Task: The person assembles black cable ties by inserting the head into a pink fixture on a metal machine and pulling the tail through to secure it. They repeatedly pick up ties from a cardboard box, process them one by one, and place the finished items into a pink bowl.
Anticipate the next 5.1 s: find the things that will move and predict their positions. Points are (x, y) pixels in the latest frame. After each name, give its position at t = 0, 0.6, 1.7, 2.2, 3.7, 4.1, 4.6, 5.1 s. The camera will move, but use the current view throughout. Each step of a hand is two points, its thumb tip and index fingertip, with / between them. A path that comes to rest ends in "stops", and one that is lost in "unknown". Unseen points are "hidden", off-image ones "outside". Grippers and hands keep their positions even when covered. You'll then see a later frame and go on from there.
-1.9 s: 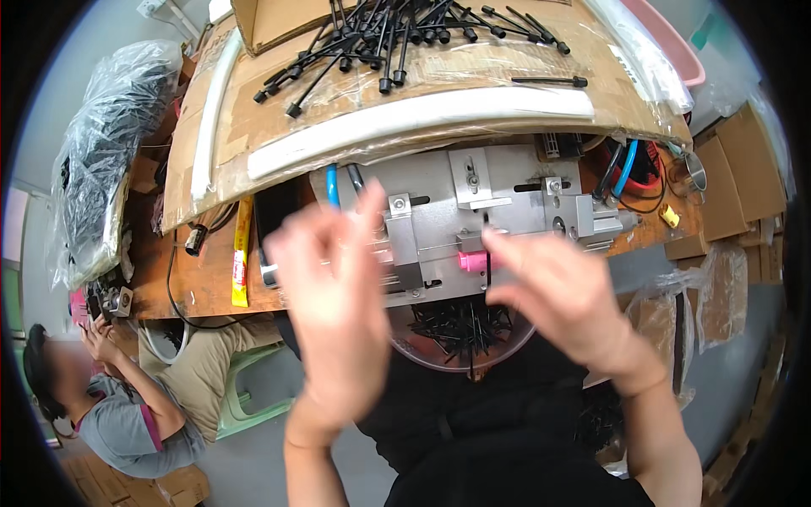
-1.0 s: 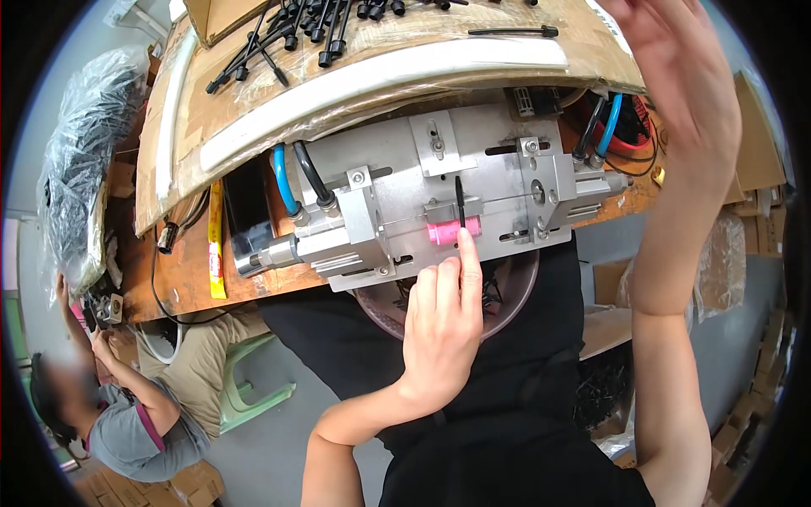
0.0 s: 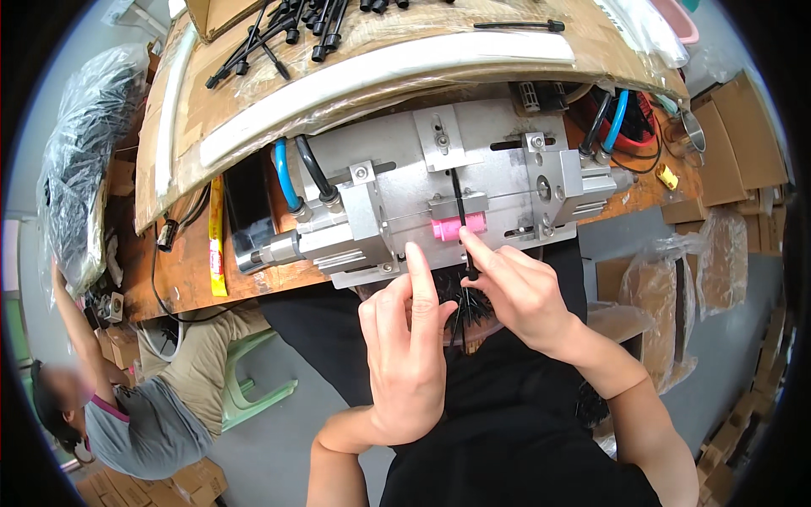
black plastic tie: (233, 60) (244, 49) (293, 85) (458, 211) hidden hidden hidden hidden
black plastic tie: hidden hidden outside (643, 50) hidden hidden hidden hidden
black plastic tie: hidden hidden (228, 56) (228, 56) (231, 48) (227, 45) (222, 53) (424, 204)
small black plastic tip: hidden hidden hidden hidden hidden hidden (536, 51) (518, 147)
left hand: (441, 307)/(418, 248) (243, 67)/(243, 45) (313, 94)/(294, 77) (449, 293)/(460, 224) (226, 81)/(232, 65) (235, 55)/(238, 36) (205, 67)/(206, 54) (391, 234)/(387, 210)
right hand: (475, 282)/(465, 229) outside (671, 6)/outside (695, 120)/(668, 80) outside outside (526, 47)/(497, 28) (521, 138)/(500, 132)

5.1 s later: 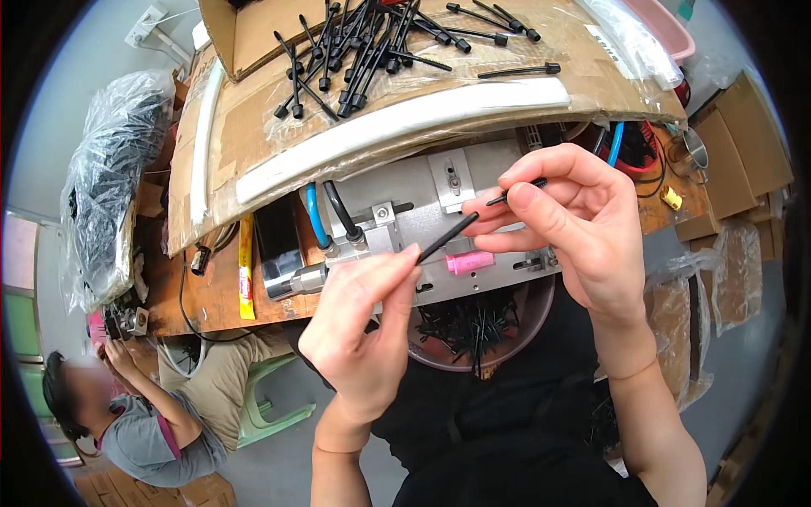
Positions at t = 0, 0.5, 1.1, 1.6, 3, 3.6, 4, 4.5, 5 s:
black plastic tie: (437, 243) (454, 267) (469, 245) (468, 242) hidden hidden hidden hidden hidden
small black plastic tip: (514, 193) (527, 222) hidden hidden hidden hidden hidden hidden hidden
black plastic tie: hidden hidden hidden hidden (372, 219) (468, 243) hidden hidden hidden
black plastic tie: hidden hidden hidden hidden (618, 33) (583, 192) (477, 262) hidden hidden
black plastic tie: hidden hidden hidden hidden (300, 114) (300, 114) (300, 114) (302, 108) (266, 143)
left hand: (410, 267)/(406, 248) (429, 288)/(427, 270) (483, 312)/(477, 261) (478, 311)/(478, 244) (395, 261)/(381, 220) (479, 310)/(471, 251) (457, 337)/(443, 278) (266, 103)/(279, 83) (270, 169)/(267, 114)
right hand: (516, 186)/(499, 180) (519, 225)/(512, 216) (543, 228)/(524, 206) (556, 192)/(549, 180) (663, 47)/(632, 32) (572, 244)/(579, 208) (489, 307)/(477, 258) (551, 8)/outside (535, 20)/(536, 10)

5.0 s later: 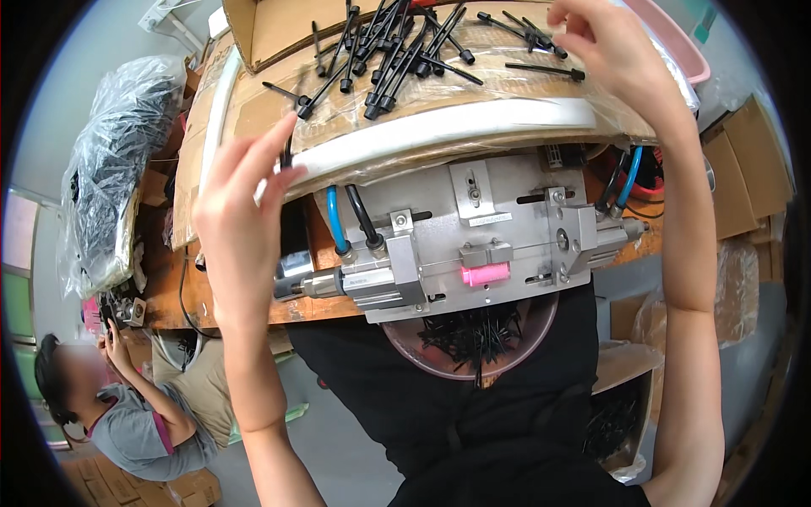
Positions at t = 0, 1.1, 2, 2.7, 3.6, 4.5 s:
black plastic tie: hidden hidden (302, 104) (374, 146) hidden hidden
black plastic tie: hidden hidden (410, 61) (574, 68) (493, 287) hidden
black plastic tie: hidden hidden hidden (370, 89) (357, 75) (482, 259)
left hand: (287, 168)/(289, 111) (471, 347)/(471, 285) (306, 118)/(304, 101) (378, 236)/(394, 149) (384, 136)/(386, 98) (479, 322)/(483, 271)
right hand: (564, 38)/(564, 27) (504, 320)/(504, 281) (410, 56)/(403, 62) (609, 126)/(592, 96) (583, 45)/(578, 36) (678, 133)/(647, 90)

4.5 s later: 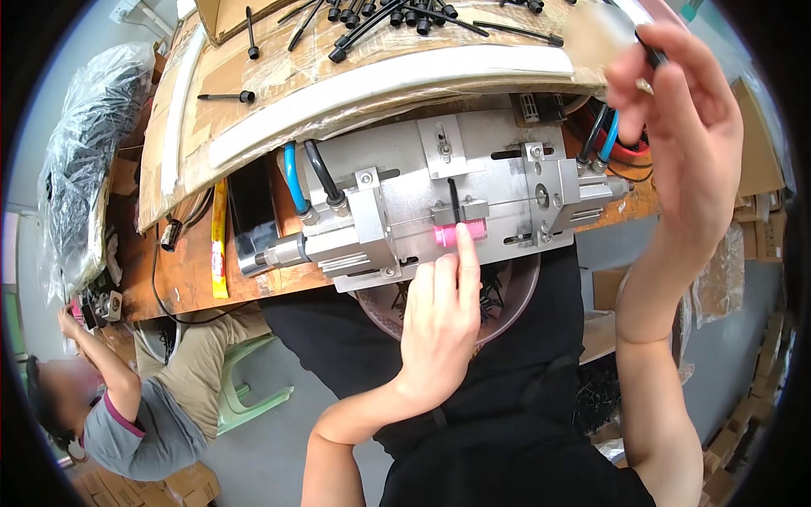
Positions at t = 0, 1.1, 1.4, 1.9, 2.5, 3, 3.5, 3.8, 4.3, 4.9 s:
black plastic tie: (226, 96) (237, 79) (401, 209) (464, 211) hidden hidden hidden hidden hidden hidden
black plastic tie: hidden hidden (317, 50) (647, 15) (482, 240) hidden hidden hidden hidden hidden
black plastic tie: hidden hidden hidden (366, 22) (366, 22) (323, 37) (460, 218) (459, 213) hidden hidden
black plastic tie: hidden hidden hidden hidden hidden hidden hidden (599, 15) (464, 227) hidden
left hand: (458, 288)/(460, 230) (255, 125)/(249, 111) (417, 281)/(404, 214) (463, 283)/(470, 226) (423, 294)/(429, 227) (313, 97)/(322, 79) (453, 300)/(461, 242) (455, 286)/(465, 225) (445, 319)/(448, 252) (330, 41)/(337, 22)
right hand: (668, 74)/(632, 33) outside (347, 26)/(346, 21) (636, 62)/(622, 20) (491, 270)/(487, 224) outside outside (596, 52)/(588, 29) (475, 287)/(469, 235) (444, 10)/outside

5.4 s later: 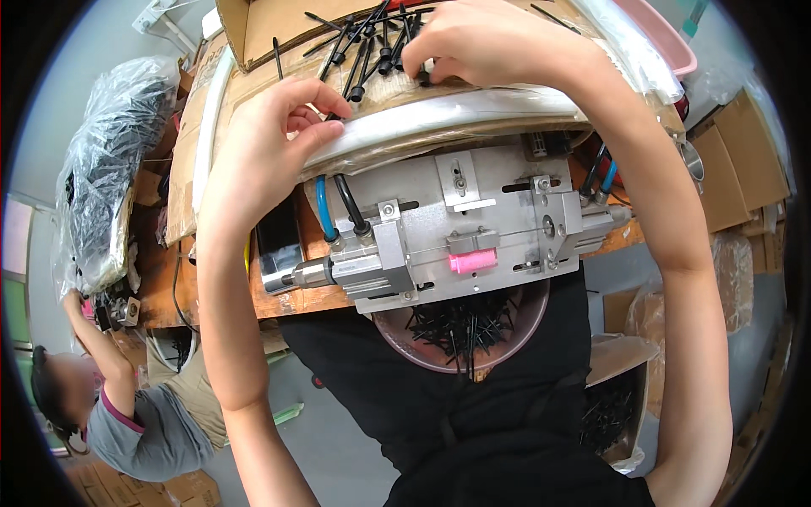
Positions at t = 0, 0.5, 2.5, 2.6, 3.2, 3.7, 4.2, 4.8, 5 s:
black plastic tie: (347, 84) (346, 132) (473, 245) (483, 258) hidden hidden hidden hidden hidden
black plastic tie: hidden (356, 88) (356, 88) (356, 88) (449, 243) (470, 244) hidden hidden hidden
black plastic tie: hidden hidden hidden hidden hidden (552, 224) (480, 257) hidden hidden
left hand: (332, 129)/(335, 115) (342, 177)/(354, 149) (469, 314)/(480, 254) (425, 227)/(429, 164) (445, 316)/(450, 258) (467, 317)/(470, 257) (443, 324)/(441, 258) (305, 65)/(311, 46) (320, 123)/(318, 107)
right hand: (440, 66)/(428, 62) outside (538, 270)/(548, 224) (540, 139)/(536, 106) outside (545, 275)/(551, 221) (488, 313)/(481, 261) (397, 23)/(400, 31) (396, 40)/(391, 44)

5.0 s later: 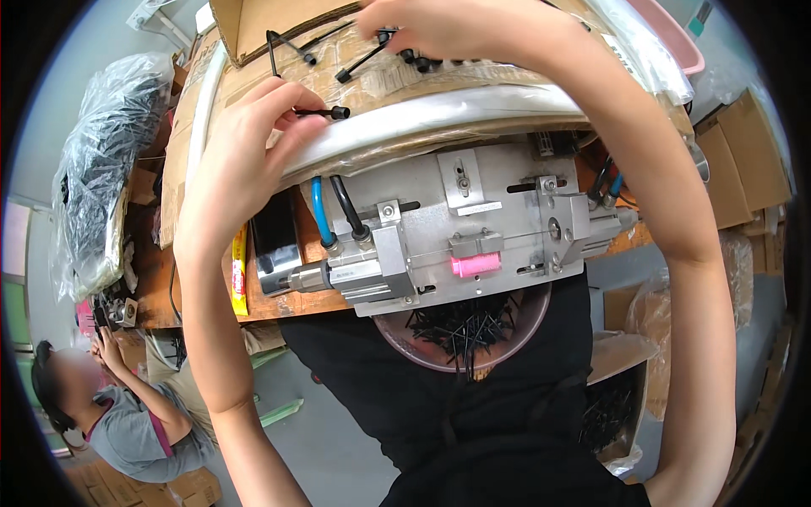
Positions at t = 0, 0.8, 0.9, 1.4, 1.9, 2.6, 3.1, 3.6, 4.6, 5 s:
black plastic tie: (310, 113) (478, 243) (478, 244) hidden hidden hidden hidden hidden hidden hidden
black plastic tie: (364, 58) (647, 73) (648, 107) (479, 256) hidden hidden hidden hidden hidden hidden
black plastic tie: hidden (358, 39) (358, 39) (358, 39) (344, 35) (474, 254) (485, 270) hidden hidden hidden
black plastic tie: hidden (468, 39) (468, 39) (468, 39) (449, 25) (618, 88) (519, 250) (483, 263) hidden hidden
black plastic tie: hidden hidden hidden hidden (365, 29) (365, 29) (365, 29) (365, 29) (476, 242) (472, 293)
black plastic tie: hidden hidden hidden hidden (440, 35) (440, 35) (440, 35) (440, 35) (625, 92) (484, 263)
left hand: (313, 119)/(311, 103) (471, 311)/(482, 255) (473, 311)/(483, 255) (454, 333)/(455, 273) (308, 30)/(316, 13) (476, 317)/(478, 263) (473, 318)/(470, 258) (413, 240)/(417, 162) (465, 315)/(477, 252) (446, 327)/(440, 257)
right hand: (394, 31)/(389, 35) (669, 125)/(649, 103) (640, 200)/(642, 171) (482, 314)/(483, 264) (478, 43)/(468, 22) (641, 149)/(619, 94) (514, 307)/(520, 260) (500, 301)/(486, 257) (621, 168)/(618, 125) (492, 315)/(488, 274)

